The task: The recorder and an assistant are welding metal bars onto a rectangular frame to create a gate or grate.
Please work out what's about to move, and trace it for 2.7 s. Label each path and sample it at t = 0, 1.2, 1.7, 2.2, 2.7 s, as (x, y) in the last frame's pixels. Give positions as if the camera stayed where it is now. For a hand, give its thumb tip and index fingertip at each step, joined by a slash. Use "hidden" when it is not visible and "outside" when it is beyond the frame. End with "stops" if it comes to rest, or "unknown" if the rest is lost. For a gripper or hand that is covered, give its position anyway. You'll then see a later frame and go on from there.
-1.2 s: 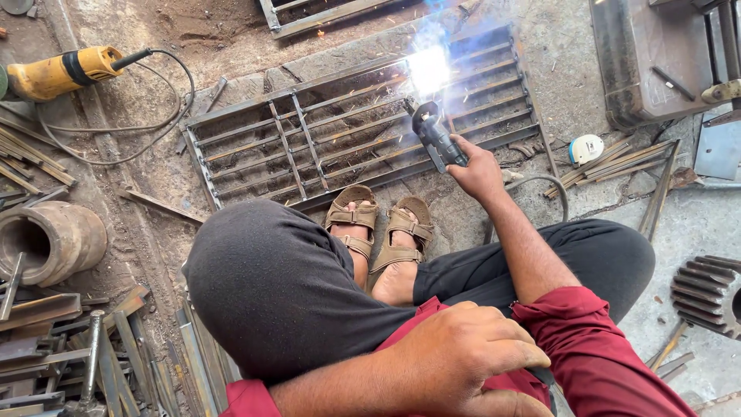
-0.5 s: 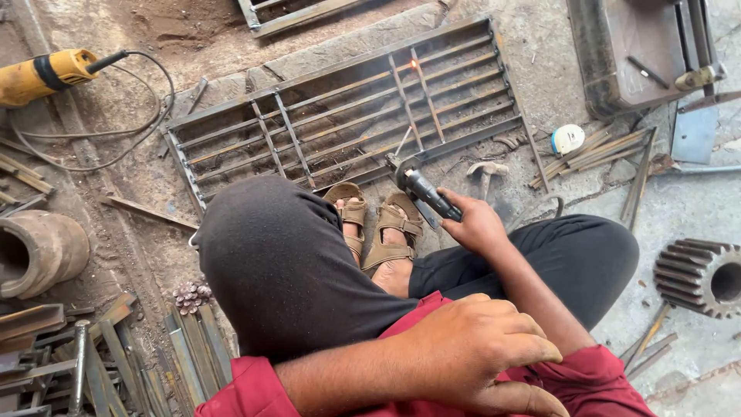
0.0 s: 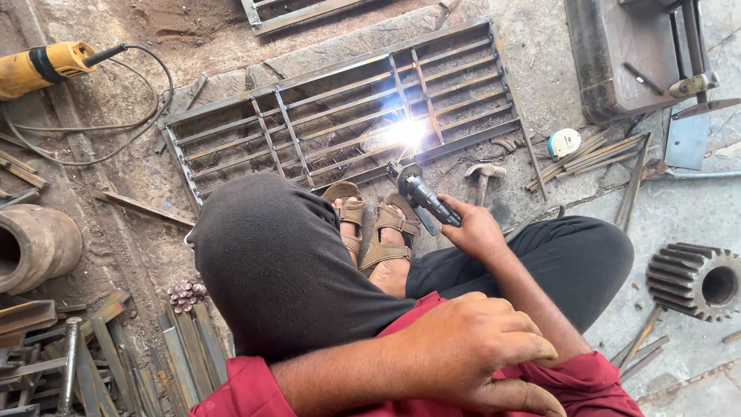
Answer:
black welding electrode holder with rod: (424, 195) (428, 197) (444, 183) stops
left hand: outside/(535, 363) (542, 411)/(530, 356) (546, 415)/(532, 357) (544, 415)/(531, 357) (540, 405)/(528, 348)
right hand: (442, 229)/(440, 195) (447, 228)/(443, 194) (460, 217)/(460, 182) stops

